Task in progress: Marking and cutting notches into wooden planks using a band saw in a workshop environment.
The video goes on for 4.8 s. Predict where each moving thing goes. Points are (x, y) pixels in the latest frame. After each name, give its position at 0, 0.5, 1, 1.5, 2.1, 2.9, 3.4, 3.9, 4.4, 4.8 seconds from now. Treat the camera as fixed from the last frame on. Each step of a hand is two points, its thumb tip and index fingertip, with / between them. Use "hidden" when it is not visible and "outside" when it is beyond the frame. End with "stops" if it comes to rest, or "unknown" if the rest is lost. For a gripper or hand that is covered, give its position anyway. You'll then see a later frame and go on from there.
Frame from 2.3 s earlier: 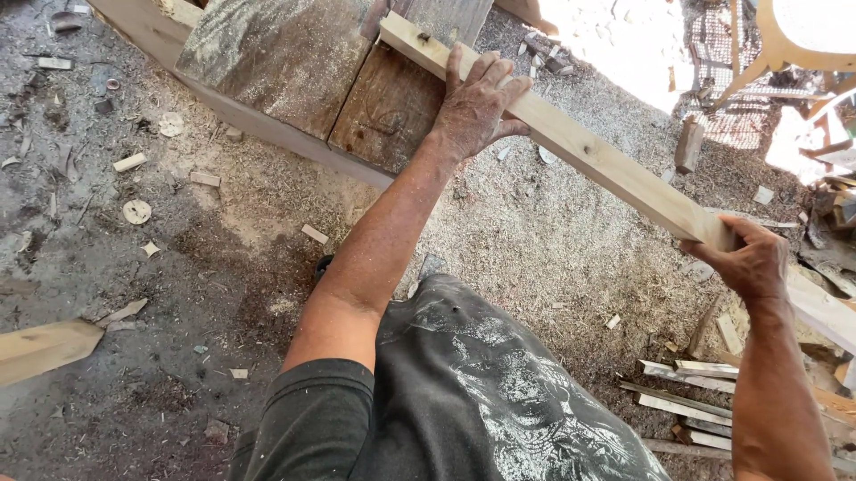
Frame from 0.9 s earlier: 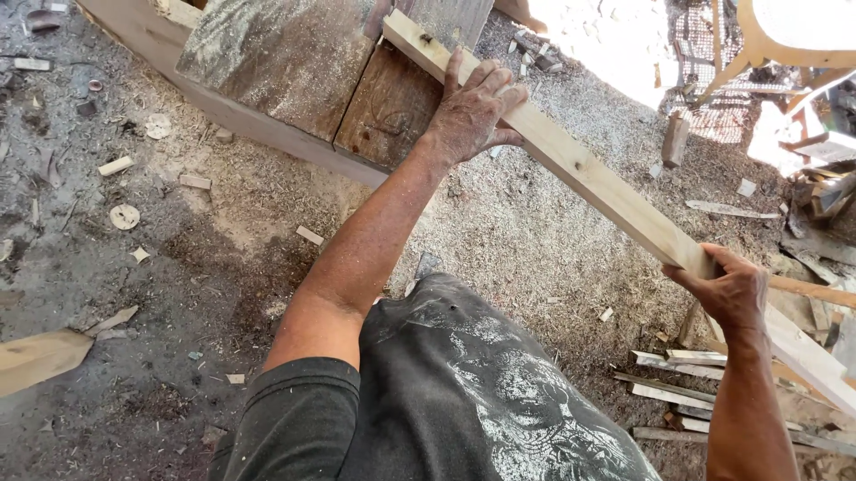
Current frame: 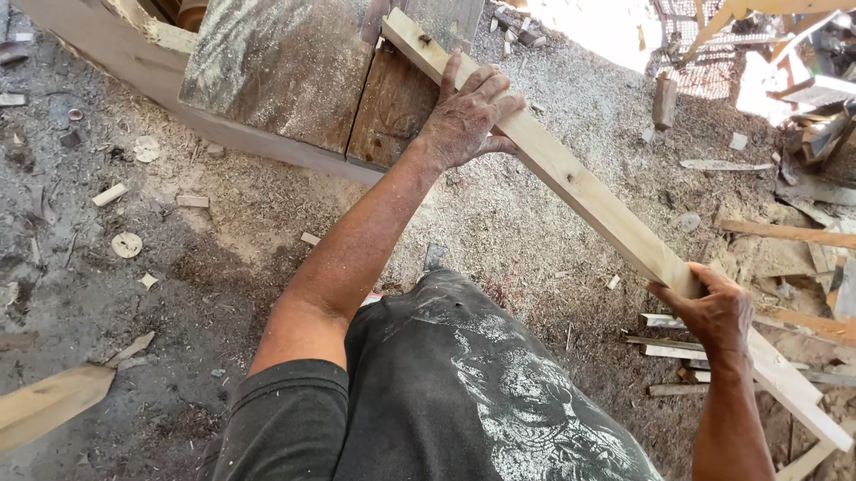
light wooden plank with dark knot: (602, 211) (556, 229) (524, 232) (466, 271) outside outside stops
light wooden plank: hidden hidden hidden hidden outside outside outside outside outside (374, 480)
left hand: (511, 155)/(520, 102) (497, 168)/(513, 120) (517, 211)/(519, 198) (440, 269)/(437, 248) (377, 429)/(369, 430) outside outside outside outside (379, 478)/(378, 429)
right hand: (653, 289)/(684, 268) (601, 338)/(633, 325) (566, 357)/(582, 337) (555, 270)/(552, 248) (483, 301)/(440, 285) (338, 472)/(322, 459) outside outside (490, 354)/(460, 335) (482, 388)/(453, 349)

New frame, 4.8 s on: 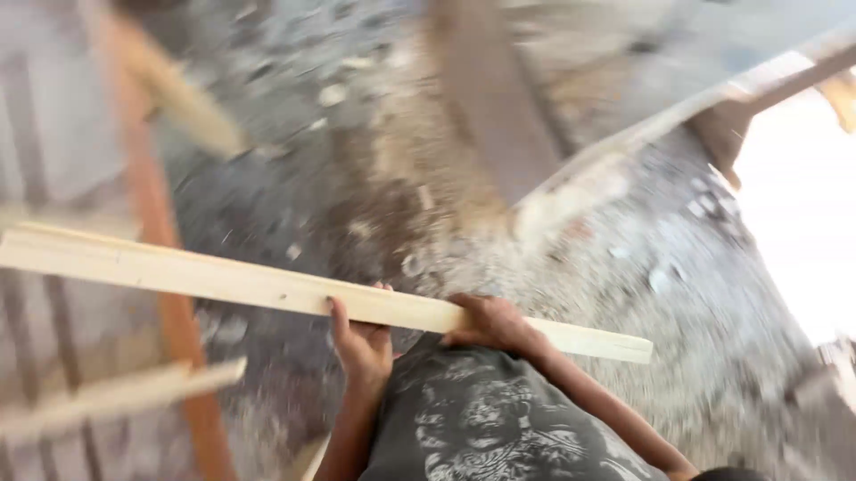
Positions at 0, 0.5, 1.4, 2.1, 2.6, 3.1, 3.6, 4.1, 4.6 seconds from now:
light wooden plank: (328, 297) (626, 234) (658, 291) (673, 277) (686, 266) (684, 263) (692, 269) (687, 274) (693, 259)
left hand: (329, 306)/(358, 287) (620, 179)/(618, 171) (693, 241)/(741, 204) (722, 221)/(767, 190) (734, 219)/(785, 191) (734, 217)/(782, 189) (735, 224)/(778, 193) (742, 224)/(783, 188) (734, 215)/(782, 187)
right hand: (450, 342)/(456, 301) (589, 390)/(614, 375) (465, 390)/(526, 395) (495, 342)/(553, 350) (510, 316)/(567, 335) (507, 312)/(561, 333) (516, 327)/(573, 344) (518, 333)/(571, 347) (518, 309)/(574, 327)

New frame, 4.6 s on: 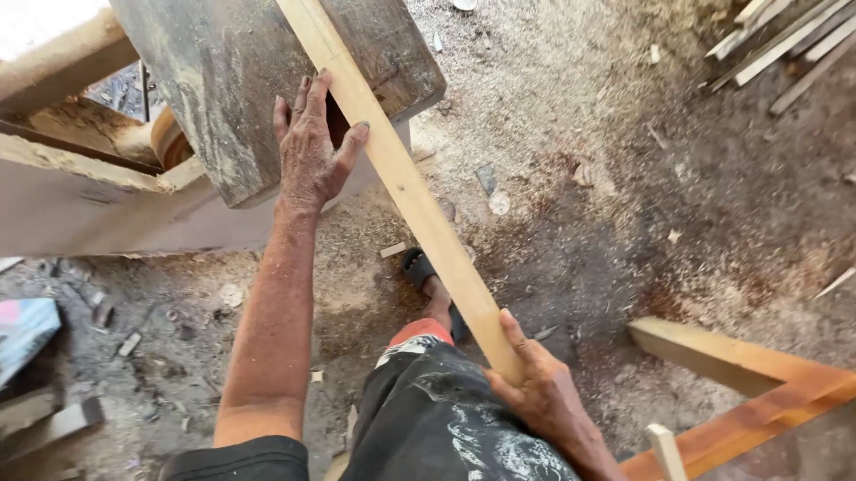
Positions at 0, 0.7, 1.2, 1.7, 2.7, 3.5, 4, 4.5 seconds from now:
light wooden plank: (421, 211) (422, 210) (416, 205) (416, 202) (429, 195) (422, 189) (417, 187) (426, 187)
left hand: (364, 130)/(324, 74) (364, 129)/(321, 68) (365, 126)/(320, 67) (365, 124)/(321, 67) (362, 114)/(325, 70) (355, 112)/(323, 71) stops
right hand: (489, 377)/(506, 311) (485, 373)/(505, 306) (477, 371)/(499, 307) (476, 361)/(498, 297) (501, 340)/(512, 274) (489, 338)/(505, 270) (480, 338)/(495, 271) (493, 326)/(505, 260)

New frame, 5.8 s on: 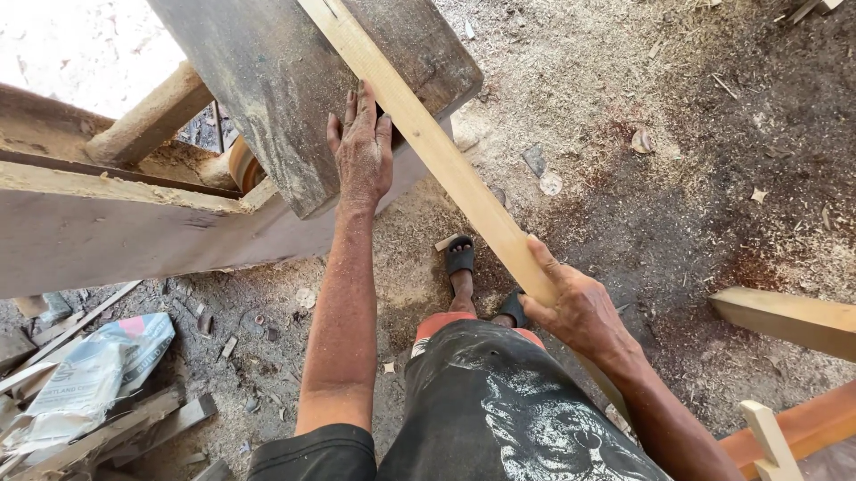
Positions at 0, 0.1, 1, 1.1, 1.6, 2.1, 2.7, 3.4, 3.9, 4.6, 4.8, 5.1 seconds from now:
light wooden plank: (452, 171) (451, 171) (453, 168) (462, 184) (577, 292) (637, 142) outside outside outside outside outside outside
left hand: (384, 118)/(362, 84) (384, 118)/(362, 84) (388, 120)/(366, 86) (395, 127)/(372, 94) (394, 218)/(401, 209) (336, 144)/(264, 93) (346, 137)/(305, 118) (351, 127)/(307, 109) stops
right hand: (526, 302)/(538, 235) (525, 302)/(536, 234) (527, 307)/(538, 238) (534, 315)/(546, 248) (650, 392)/(664, 340) (713, 191)/(731, 135) outside outside outside outside outside outside

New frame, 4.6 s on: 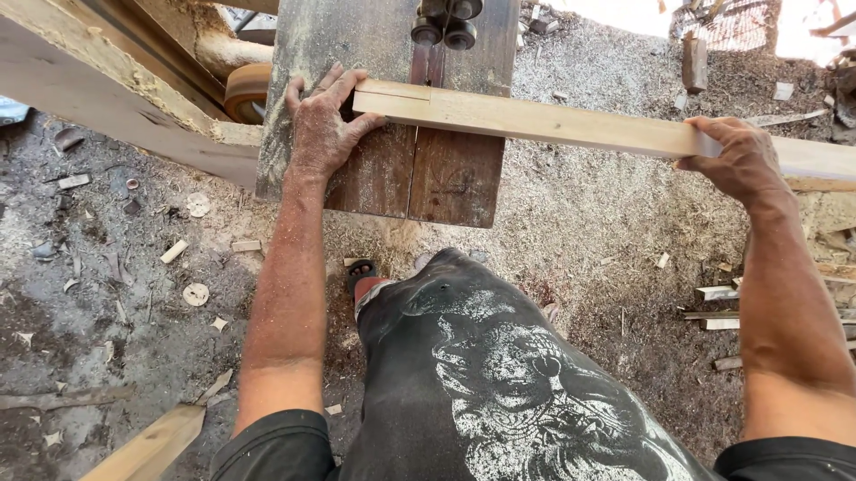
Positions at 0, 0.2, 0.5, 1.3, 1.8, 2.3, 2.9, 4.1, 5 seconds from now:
light wooden plank: (615, 131) (614, 128) (615, 122) (616, 115) (615, 109) (617, 109) (616, 114) (605, 214) (635, 288)
left hand: (386, 120)/(363, 73) (386, 120)/(364, 74) (388, 118)/(364, 74) (388, 117)/(364, 74) (389, 116)/(366, 74) (390, 116)/(366, 74) (389, 114)/(365, 72) (357, 241)/(320, 214) (526, 299)/(531, 277)
right hand: (677, 167)/(688, 124) (678, 165)/(688, 121) (680, 155)/(689, 113) (681, 151)/(693, 109) (686, 141)/(698, 100) (688, 140)/(696, 100) (683, 147)/(693, 106) (666, 229)/(665, 198) (681, 361)/(708, 325)

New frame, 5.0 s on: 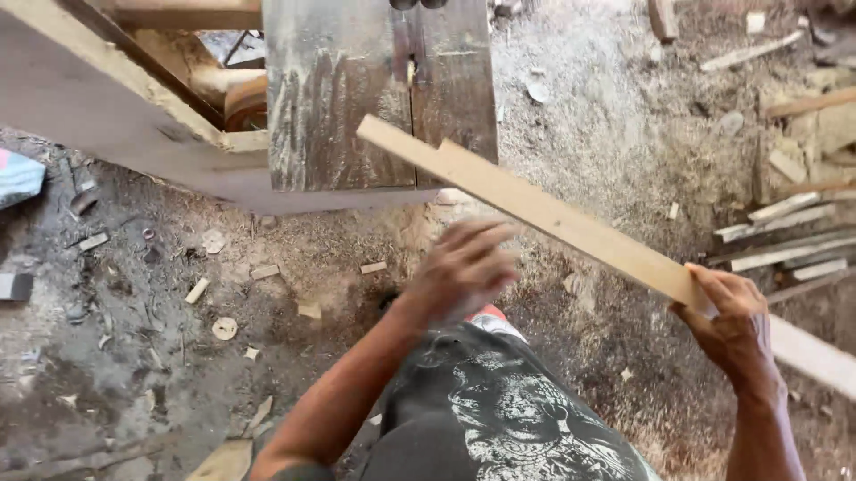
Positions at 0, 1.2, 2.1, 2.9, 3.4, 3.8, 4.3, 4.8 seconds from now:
light wooden plank: (615, 250) (632, 182) (627, 165) (625, 180) (624, 211) (600, 250) (562, 269) (727, 326)
left hand: (508, 275)/(509, 252) (511, 161)/(494, 110) (511, 153)/(491, 104) (510, 160)/(494, 110) (509, 171)/(502, 122) (502, 185)/(508, 135) (514, 201)/(526, 160) (565, 325)/(574, 263)
right hand: (673, 310)/(690, 270) (674, 222)/(692, 184) (680, 202)/(696, 163) (676, 221)/(694, 187) (661, 259)/(687, 226) (627, 307)/(658, 283) (565, 348)/(590, 341) (770, 330)/(743, 303)

